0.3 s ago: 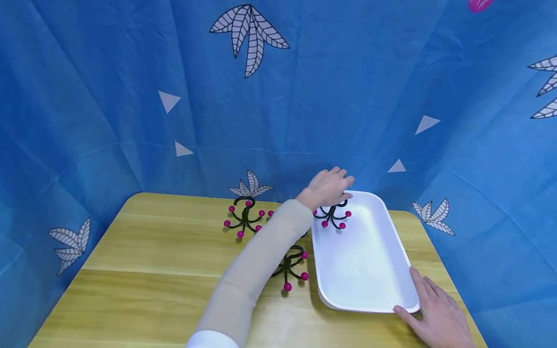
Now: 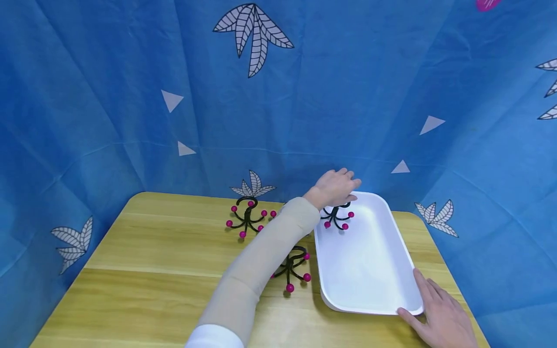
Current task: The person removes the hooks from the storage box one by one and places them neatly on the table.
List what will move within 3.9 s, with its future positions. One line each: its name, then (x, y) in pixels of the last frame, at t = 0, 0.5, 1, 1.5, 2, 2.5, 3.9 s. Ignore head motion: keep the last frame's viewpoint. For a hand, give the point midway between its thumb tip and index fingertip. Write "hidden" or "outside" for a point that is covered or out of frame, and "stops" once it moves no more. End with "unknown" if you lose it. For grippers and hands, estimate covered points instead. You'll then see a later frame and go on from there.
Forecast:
black multi-prong hook with pink ball tips: (334, 214) (334, 214) (334, 214) (334, 214) (335, 215) (336, 216) (317, 212)
left hand: (359, 191) (352, 194) (350, 201) (348, 199) (347, 198) (347, 198) (323, 190)

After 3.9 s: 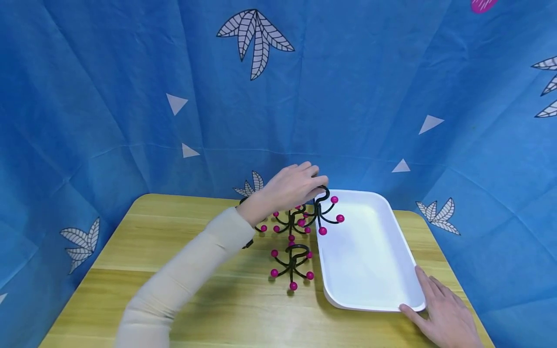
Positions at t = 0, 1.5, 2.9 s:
black multi-prong hook with pink ball tips: (319, 211) (254, 239) (243, 266)
left hand: (324, 189) (259, 221) (252, 248)

